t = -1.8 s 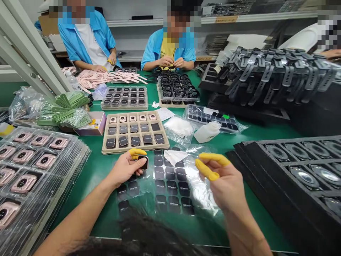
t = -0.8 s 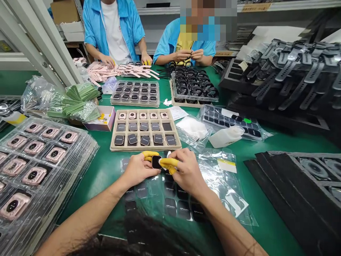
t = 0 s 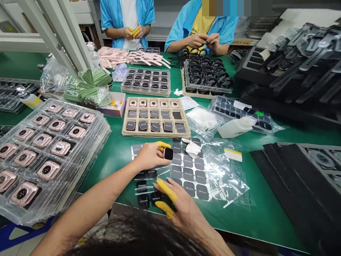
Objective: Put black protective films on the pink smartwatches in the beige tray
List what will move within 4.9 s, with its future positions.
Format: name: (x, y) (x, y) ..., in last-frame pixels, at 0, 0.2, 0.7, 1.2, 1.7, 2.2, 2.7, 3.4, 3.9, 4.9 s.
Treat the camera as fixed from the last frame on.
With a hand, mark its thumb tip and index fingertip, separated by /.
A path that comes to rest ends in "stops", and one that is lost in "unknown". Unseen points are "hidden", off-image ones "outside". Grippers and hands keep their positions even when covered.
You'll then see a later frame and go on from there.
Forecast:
pink smartwatch: (168, 154) (170, 160) (169, 152) (169, 150) (172, 161) (173, 158) (171, 152) stops
clear sheet with a few black films: (150, 181) (151, 184) (150, 176) (150, 179) (150, 181) (150, 178) (153, 172) stops
left hand: (171, 165)/(170, 150) (172, 171)/(172, 157) (173, 163)/(170, 148) (173, 160)/(170, 146) (176, 172)/(174, 158) (176, 170)/(175, 154) (175, 163)/(172, 148) stops
right hand: (164, 205)/(156, 187) (163, 199)/(156, 186) (167, 184)/(157, 186) unknown

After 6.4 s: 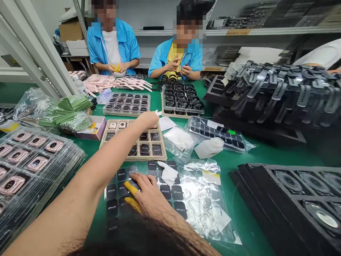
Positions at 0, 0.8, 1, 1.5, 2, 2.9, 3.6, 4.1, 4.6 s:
pink smartwatch: hidden (147, 159) (139, 181) (129, 175) (136, 178) (138, 179) (140, 181) (140, 179) (141, 177)
white wiping cloth: (169, 174) (169, 174) (169, 174) (169, 174) (154, 168) (144, 177) (145, 187) (156, 180) (169, 166)
left hand: (152, 128)/(153, 126) (154, 158)/(154, 154) (144, 193)/(144, 179) (134, 176)/(135, 169) (140, 192)/(139, 172) (141, 191)/(141, 175) (141, 191)/(143, 175) (142, 191)/(141, 174) (142, 191)/(140, 173)
right hand: (126, 202)/(126, 188) (162, 175)/(156, 163) (152, 184)/(143, 182) (195, 185)/(199, 188) (154, 176)/(154, 175) (145, 178)/(139, 176) (140, 179)/(138, 178) (145, 175)/(143, 175) (134, 231)/(125, 212)

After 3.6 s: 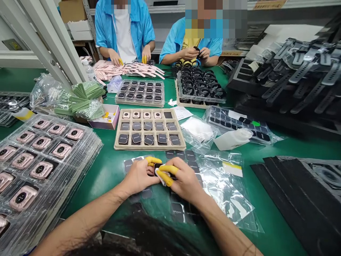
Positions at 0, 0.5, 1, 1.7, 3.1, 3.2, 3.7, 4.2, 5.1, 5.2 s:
pink smartwatch: (158, 169) (158, 168) (159, 164) (161, 166) (161, 171) (162, 171) (161, 170) (161, 167) (167, 119) (168, 115)
white wiping cloth: (161, 176) (170, 169) (182, 159) stops
clear sheet with a few black films: (145, 192) (145, 192) (145, 192) (141, 198) (145, 188) stops
black protective film: hidden hidden hidden hidden (161, 171) (161, 171) (161, 170) (161, 166) (167, 119) (168, 115)
left hand: (162, 179)/(162, 164) (162, 179)/(160, 163) (162, 179)/(159, 162) (163, 184)/(160, 165) (163, 181)/(163, 167) (163, 181)/(163, 167) (163, 181)/(162, 166) (165, 172)/(161, 164) (156, 121)/(156, 120) (156, 115)/(157, 111)
right hand: (162, 167)/(159, 166) (166, 164)/(163, 163) (159, 215)/(151, 198) (150, 208)/(137, 207) (160, 166)/(164, 164) (160, 166)/(164, 164) (161, 162)/(166, 160) (161, 162)/(159, 162) (168, 124)/(167, 117) (159, 141)/(157, 134)

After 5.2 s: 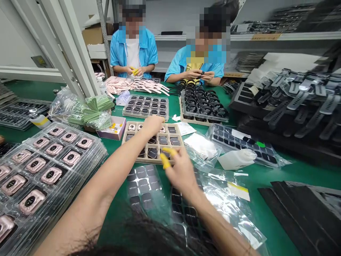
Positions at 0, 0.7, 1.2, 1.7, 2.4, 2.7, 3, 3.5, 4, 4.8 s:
pink smartwatch: (163, 129) (160, 152) (156, 176) (154, 167) (152, 176) (154, 176) (153, 175) (154, 170) (157, 172) (164, 186)
white wiping cloth: (185, 175) (185, 175) (185, 175) (185, 175) (156, 184) (159, 186) (170, 182) (185, 176) stops
clear sheet with a few black films: (144, 188) (144, 188) (144, 188) (144, 188) (144, 188) (144, 188) (144, 188) (146, 211) (142, 204) (150, 199)
left hand: (160, 130)/(162, 126) (167, 130)/(166, 131) (163, 182)/(161, 174) (162, 180)/(157, 162) (162, 191)/(161, 175) (163, 190)/(161, 174) (163, 191)/(160, 174) (160, 188)/(155, 167) (163, 188)/(157, 168) (165, 198)/(167, 181)
right hand: (163, 156)/(161, 149) (155, 183)/(151, 177) (164, 185)/(158, 185) (204, 180)/(207, 175) (163, 177)/(159, 174) (165, 176)/(162, 173) (168, 174)/(164, 172) (143, 228)/(134, 209) (147, 201)/(141, 202) (162, 184)/(167, 180)

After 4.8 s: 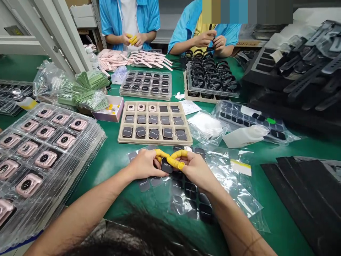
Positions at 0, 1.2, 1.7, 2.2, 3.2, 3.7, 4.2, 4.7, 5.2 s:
pink smartwatch: (166, 166) (166, 164) (166, 160) (163, 159) (164, 108) stops
pink smartwatch: (152, 108) (152, 108) (152, 108) (152, 108) (157, 135) (160, 156) (159, 153) (160, 153) (160, 157)
white wiping cloth: (188, 149) (188, 149) (188, 149) (188, 149) (188, 149) (188, 149) (188, 149) (163, 150) (163, 157)
black protective film: (167, 166) (166, 164) (166, 159) (163, 159) (164, 108) stops
left hand: (168, 177)/(169, 161) (169, 175)/(168, 159) (166, 174)/(165, 158) (169, 171)/(162, 154) (154, 109)/(153, 109) (173, 161)/(167, 152) (168, 151)/(161, 147) (167, 167)/(164, 149) (166, 168)/(166, 151)
right hand: (165, 164)/(170, 160) (168, 159)/(173, 154) (162, 164)/(166, 156) (175, 157)/(169, 154) (141, 180)/(141, 167) (176, 162)/(171, 154) unknown

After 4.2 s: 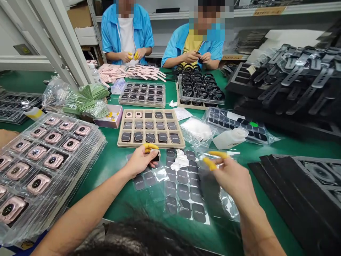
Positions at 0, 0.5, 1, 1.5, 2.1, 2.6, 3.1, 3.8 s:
pink smartwatch: (155, 155) (155, 155) (156, 159) (152, 147) (154, 148) (161, 158) (163, 161) (163, 161)
white wiping cloth: (180, 160) (158, 152) (158, 159) (170, 153) stops
black protective film: hidden hidden hidden hidden hidden (170, 158) (167, 159) (163, 161)
left hand: (162, 152)/(157, 149) (162, 167)/(160, 152) (162, 168)/(162, 154) (159, 158)/(154, 144) (161, 155)/(156, 144) (164, 166)/(162, 153) (164, 170)/(164, 156) (165, 170)/(164, 156)

